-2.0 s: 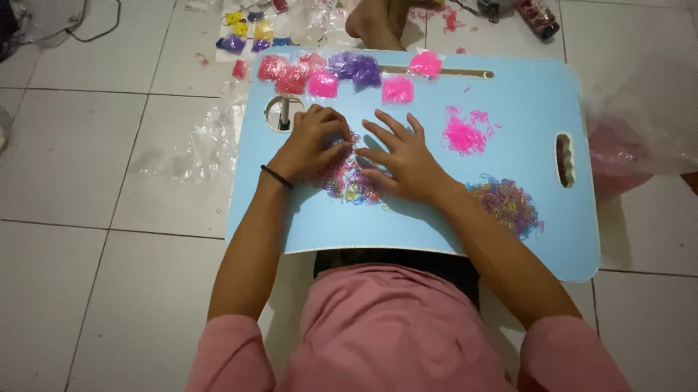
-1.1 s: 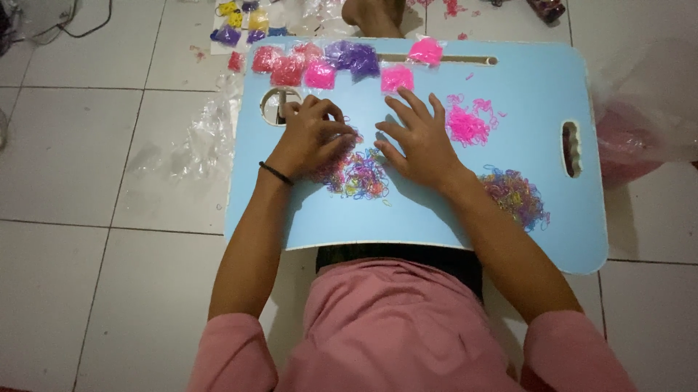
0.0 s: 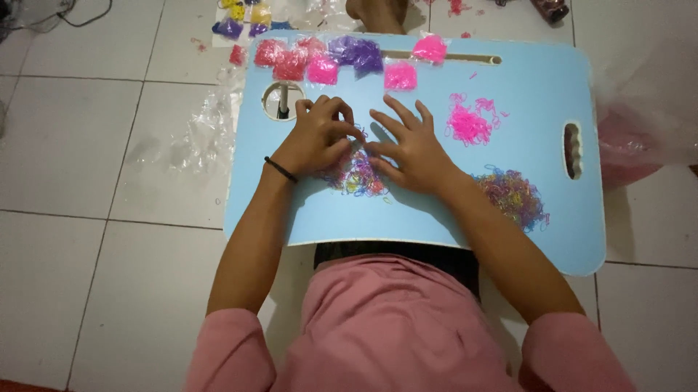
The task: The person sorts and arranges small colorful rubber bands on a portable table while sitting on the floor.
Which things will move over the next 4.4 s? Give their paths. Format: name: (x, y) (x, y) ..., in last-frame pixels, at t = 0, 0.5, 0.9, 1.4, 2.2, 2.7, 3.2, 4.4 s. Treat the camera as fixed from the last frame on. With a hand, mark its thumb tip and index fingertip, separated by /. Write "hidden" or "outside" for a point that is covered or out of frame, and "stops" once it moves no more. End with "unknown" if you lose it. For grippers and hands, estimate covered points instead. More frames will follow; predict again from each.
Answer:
left hand: (347, 140)/(357, 142) (344, 141)/(358, 139) (347, 138)/(361, 137) (351, 143)/(364, 140) (379, 160)/(379, 151) (368, 146)/(376, 143) (371, 143)/(379, 137) (378, 153)/(367, 154)
right hand: (370, 158)/(367, 150) (372, 153)/(369, 143) (382, 148)/(379, 140) (393, 142)/(388, 136) (401, 135)/(395, 131) (394, 160)/(394, 155) (383, 150)/(381, 143) (395, 146)/(382, 137)

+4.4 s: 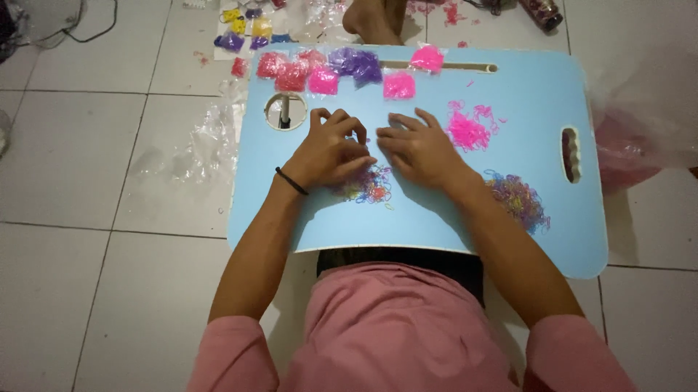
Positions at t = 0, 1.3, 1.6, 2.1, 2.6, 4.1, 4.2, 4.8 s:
pile of multicolored rubber bands: (365, 184) (365, 184) (365, 184) (315, 172) (310, 171) (347, 172) (342, 174) (333, 168)
left hand: (373, 159)/(363, 160) (338, 140)/(359, 134) (318, 119)/(339, 110) (315, 115)/(319, 81) (313, 104)/(316, 70) (340, 173)/(328, 148) (348, 179)/(332, 144) (356, 195)/(364, 173)
right hand: (390, 152)/(377, 144) (401, 158)/(388, 153) (396, 178)/(388, 152) (324, 190)/(340, 146) (319, 182)/(321, 142) (378, 198)/(376, 163) (377, 202)/(373, 167) (369, 201)/(372, 169)

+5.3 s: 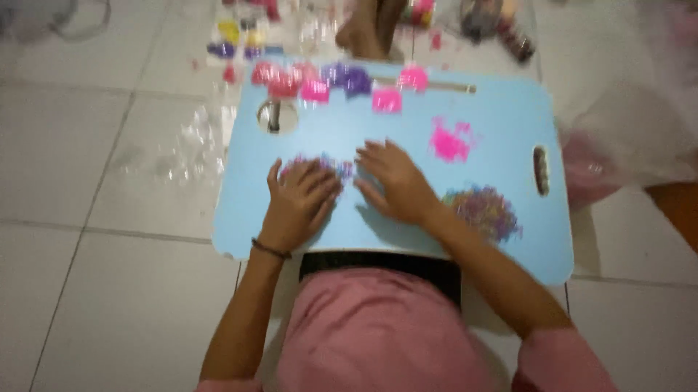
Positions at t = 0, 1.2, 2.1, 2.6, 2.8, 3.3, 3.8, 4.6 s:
pile of multicolored rubber bands: (316, 172) (323, 184) stops
left hand: (335, 197)/(338, 181) (343, 157)/(338, 153) (342, 157)/(338, 153) (343, 154)/(341, 150) stops
right hand: (355, 182)/(357, 159) (360, 171)/(360, 162) (364, 175)/(369, 175) (372, 172)/(379, 178) (380, 168)/(389, 180) (380, 164)/(397, 179) (376, 163)/(389, 179) (369, 175)/(383, 184)

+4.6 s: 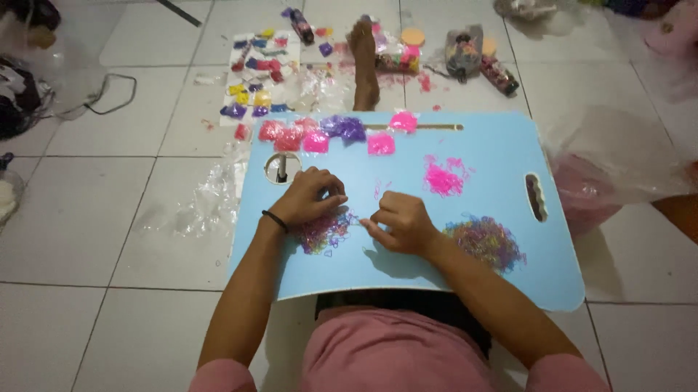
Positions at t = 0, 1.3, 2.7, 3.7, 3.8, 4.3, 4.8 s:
right hand: (365, 217)/(380, 225) (348, 237)/(370, 237) (349, 223)/(359, 221) (353, 218)/(355, 211) (352, 218)/(355, 211) (370, 200)/(369, 195) (359, 213)/(357, 205)

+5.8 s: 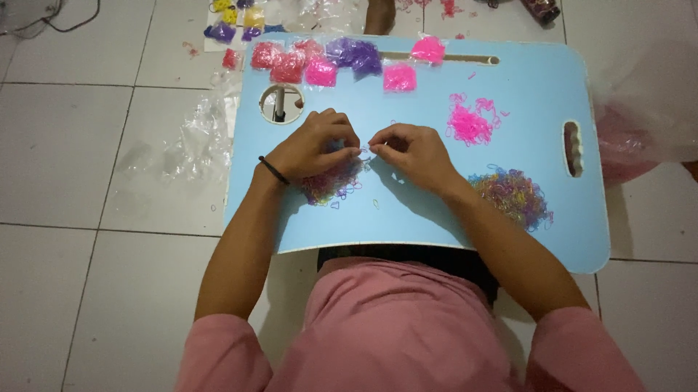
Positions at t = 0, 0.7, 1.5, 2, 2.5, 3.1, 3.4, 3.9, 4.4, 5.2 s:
small pink rubber band: (365, 149) (364, 151) (403, 134) hidden hidden hidden hidden hidden hidden hidden
left hand: (359, 153)/(352, 154) (359, 152)/(357, 153) (349, 144)/(339, 149) (356, 156)/(350, 151) (354, 164)/(348, 160) (360, 159)/(350, 158) (352, 153)/(343, 151) (357, 158)/(351, 154) (361, 157)/(350, 155) (374, 161)/(372, 152)
right hand: (380, 151)/(376, 146) (374, 154)/(373, 150) (408, 130)/(413, 127) (386, 142)/(387, 139) (376, 166)/(378, 164) (388, 134)/(386, 122) (369, 163)/(373, 159) (370, 152)/(374, 153) (383, 158)/(386, 158) (414, 108)/(419, 108)

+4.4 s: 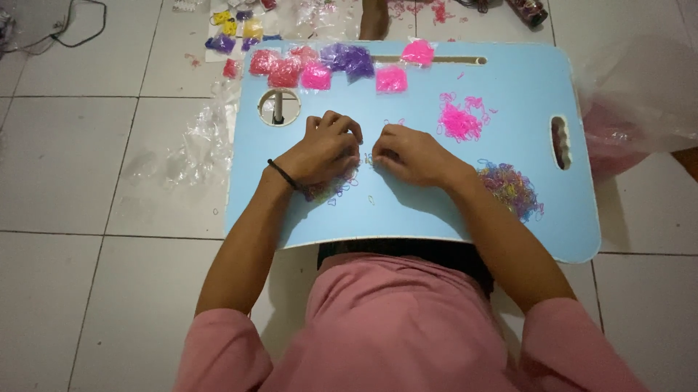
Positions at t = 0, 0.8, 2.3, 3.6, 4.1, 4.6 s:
left hand: (358, 160)/(348, 159) (371, 163)/(368, 154) (346, 152)/(342, 152) (346, 160)/(351, 149) (345, 177)/(352, 151) (331, 172)/(353, 139)
right hand: (379, 159)/(383, 159) (407, 110)/(412, 111) (369, 174)/(363, 173) (366, 176)/(369, 175) (361, 188)/(367, 186) (353, 192)/(357, 190)

